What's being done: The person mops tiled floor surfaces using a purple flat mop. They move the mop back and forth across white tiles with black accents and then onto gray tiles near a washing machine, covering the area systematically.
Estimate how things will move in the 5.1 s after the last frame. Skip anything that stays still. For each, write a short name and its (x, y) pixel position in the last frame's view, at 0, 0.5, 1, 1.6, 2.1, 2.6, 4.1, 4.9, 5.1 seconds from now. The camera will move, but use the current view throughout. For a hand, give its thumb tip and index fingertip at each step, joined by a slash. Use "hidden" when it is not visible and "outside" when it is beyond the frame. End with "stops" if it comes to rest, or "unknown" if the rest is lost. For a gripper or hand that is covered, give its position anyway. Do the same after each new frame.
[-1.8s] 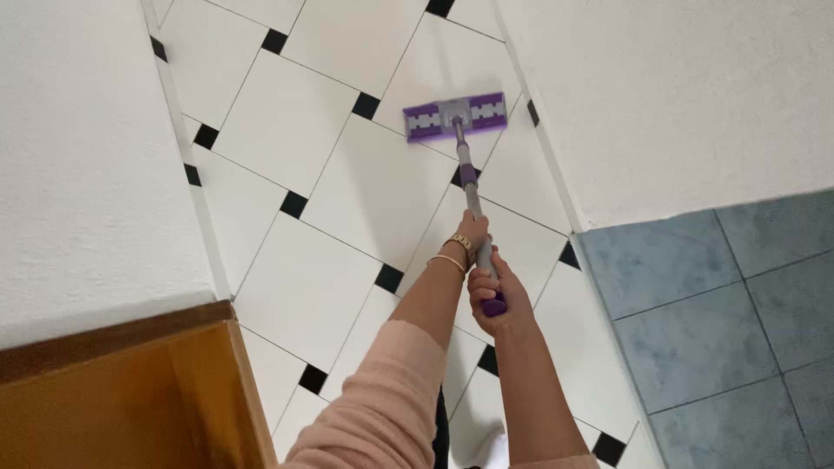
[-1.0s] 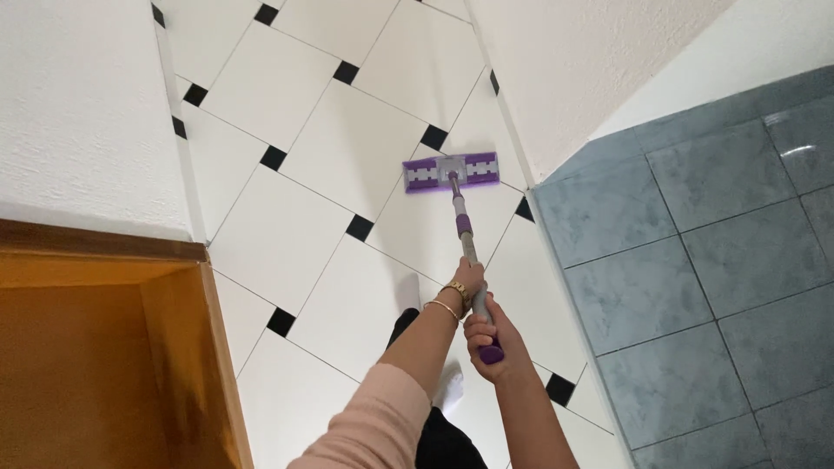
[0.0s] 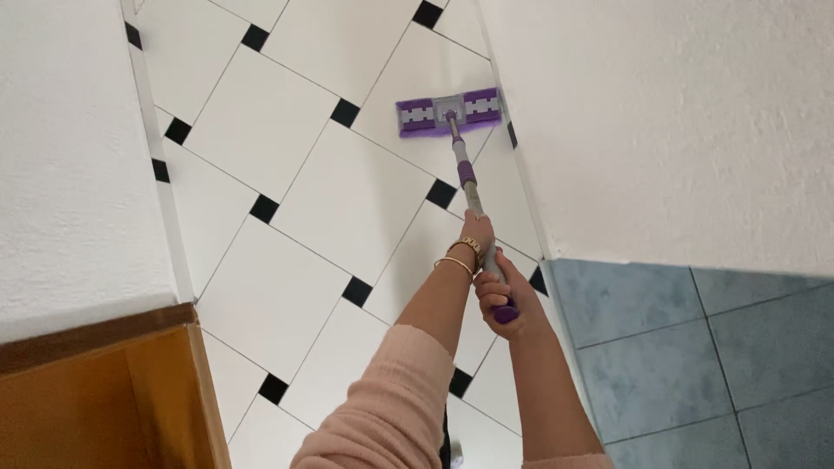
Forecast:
purple flat mop: (463, 159) (452, 111) (471, 195) (523, 360) (522, 421) (511, 373) outside (401, 458) (376, 409)
left hand: (485, 217)/(472, 211) (476, 183)/(475, 176) (486, 254)/(490, 252) (546, 406)/(543, 399) outside/(528, 452) (544, 446)/(530, 422) outside outside outside/(401, 467)
right hand: (499, 254)/(496, 275) (479, 191)/(476, 210) (504, 291)/(498, 312) (570, 468)/outside outside outside outside outside outside

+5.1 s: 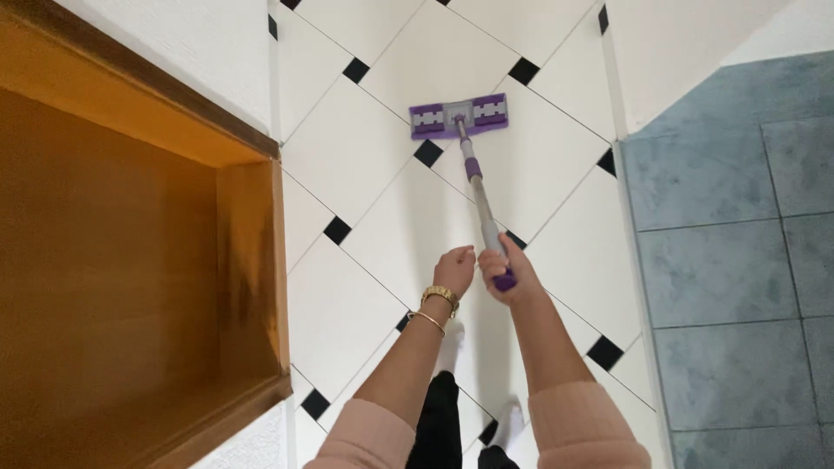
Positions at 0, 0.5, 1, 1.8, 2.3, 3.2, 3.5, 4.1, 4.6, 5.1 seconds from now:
purple flat mop: (469, 156) (450, 122) (438, 239) (409, 297) (341, 182) (301, 277) (317, 342) (316, 311) (257, 189) (254, 179)
left hand: (472, 249)/(473, 245) (442, 193)/(433, 190) (444, 281)/(428, 277) (439, 343)/(437, 335) (344, 267)/(351, 260) (332, 306)/(330, 299) (338, 366)/(333, 361) (344, 379)/(347, 362) (288, 250)/(292, 238) (285, 240)/(291, 230)
right hand: (499, 234)/(496, 253) (468, 190)/(460, 204) (462, 328)/(456, 348) (460, 399)/(457, 430) (383, 247)/(381, 265) (343, 356)/(336, 379) (339, 435)/(327, 465) (352, 412)/(343, 440) (294, 265)/(290, 285) (279, 251)/(267, 267)

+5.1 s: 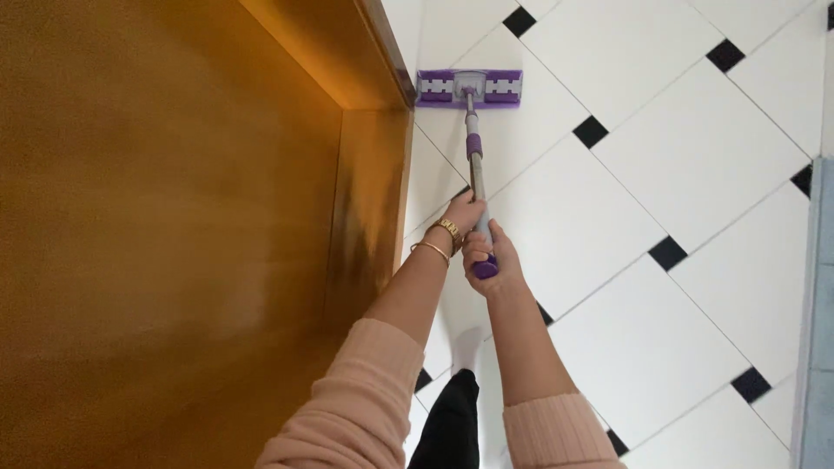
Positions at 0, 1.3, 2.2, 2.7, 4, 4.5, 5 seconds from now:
purple flat mop: (473, 132) (509, 398) (382, 275) (388, 271) (386, 334) (453, 332) (371, 285)
left hand: (492, 209)/(480, 196) (544, 444)/(526, 426) (455, 281)/(446, 282) (454, 250)/(450, 257) (448, 310)/(447, 311) (500, 300)/(499, 296) (425, 258)/(429, 260)
right hand: (489, 222)/(480, 237) outside (466, 320)/(472, 342) (473, 288)/(487, 304) (471, 342)/(484, 352) (517, 319)/(534, 319) (440, 287)/(457, 290)

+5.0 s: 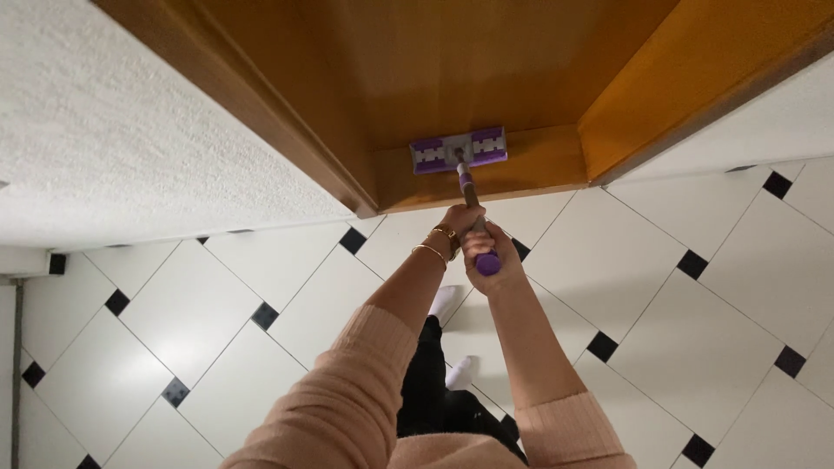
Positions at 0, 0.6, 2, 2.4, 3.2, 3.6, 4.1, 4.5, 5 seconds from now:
purple flat mop: (464, 175) (467, 188) (572, 149) (568, 173) (576, 273) (573, 295) (542, 286) (462, 285) (342, 320)
left hand: (488, 215)/(482, 220) (490, 227)/(482, 231) (612, 230)/(602, 203) (610, 291)/(590, 239) (612, 403)/(591, 329) (569, 373)/(547, 319) (503, 340)/(505, 358) (411, 352)/(410, 359) (282, 409)/(285, 414)
right hand: (484, 225)/(485, 238) (485, 240)/(488, 252) (590, 208)/(590, 216) (580, 236)/(579, 246) (581, 313)/(577, 322) (555, 317)/(549, 333) (503, 312)/(503, 315) (426, 317)/(445, 316) (320, 354)/(339, 348)

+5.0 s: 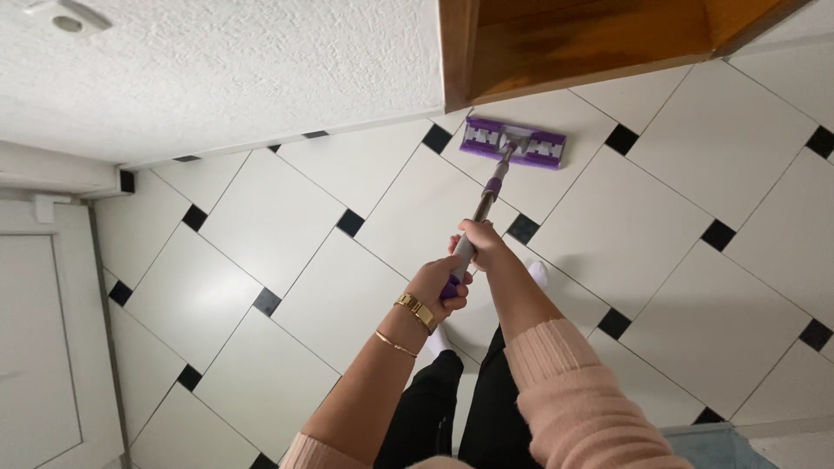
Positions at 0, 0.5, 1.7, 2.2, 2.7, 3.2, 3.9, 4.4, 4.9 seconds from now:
purple flat mop: (498, 177) (585, 174) (637, 123) (508, 182) (421, 248) (490, 296) (603, 240) (686, 189) (616, 235)
left hand: (462, 259)/(462, 267) (572, 236)/(568, 239) (598, 173)/(592, 181) (466, 240)/(469, 250) (391, 323)/(398, 332) (448, 368)/(454, 385) (533, 302)/(538, 326) (637, 256)/(639, 274) (559, 301)/(567, 319)
right hand: (458, 228)/(469, 227) (554, 209)/(549, 206) (585, 158)/(585, 166) (467, 211)/(465, 218) (397, 280)/(394, 286) (449, 324)/(443, 335) (534, 274)/(538, 278) (631, 226)/(633, 234) (550, 262)/(557, 257)

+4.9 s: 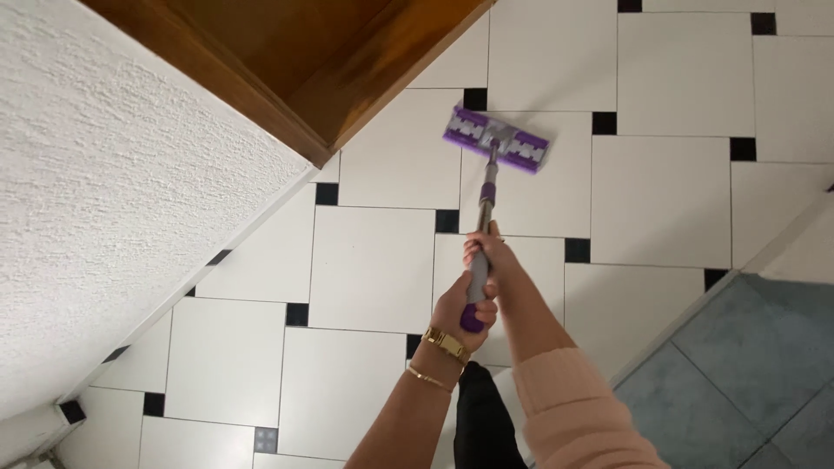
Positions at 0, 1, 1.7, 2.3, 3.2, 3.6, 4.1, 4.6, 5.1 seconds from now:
purple flat mop: (490, 180) (465, 359) (572, 237) (581, 262) (529, 416) (565, 391) (665, 337) (705, 323) (651, 391)
left hand: (470, 271)/(486, 282) (412, 462)/(420, 455) (526, 321)/(521, 312) (542, 356)/(532, 344) outside (491, 464)/(490, 449) (593, 410)/(585, 400) (649, 410)/(629, 395) outside/(565, 462)
right hand: (464, 237)/(470, 229) (432, 389)/(429, 394) (530, 274)/(512, 280) (547, 302)/(534, 306) (467, 433)/(455, 422) (513, 418)/(499, 407) (607, 362)/(591, 355) (651, 362)/(636, 356) (584, 423)/(562, 411)

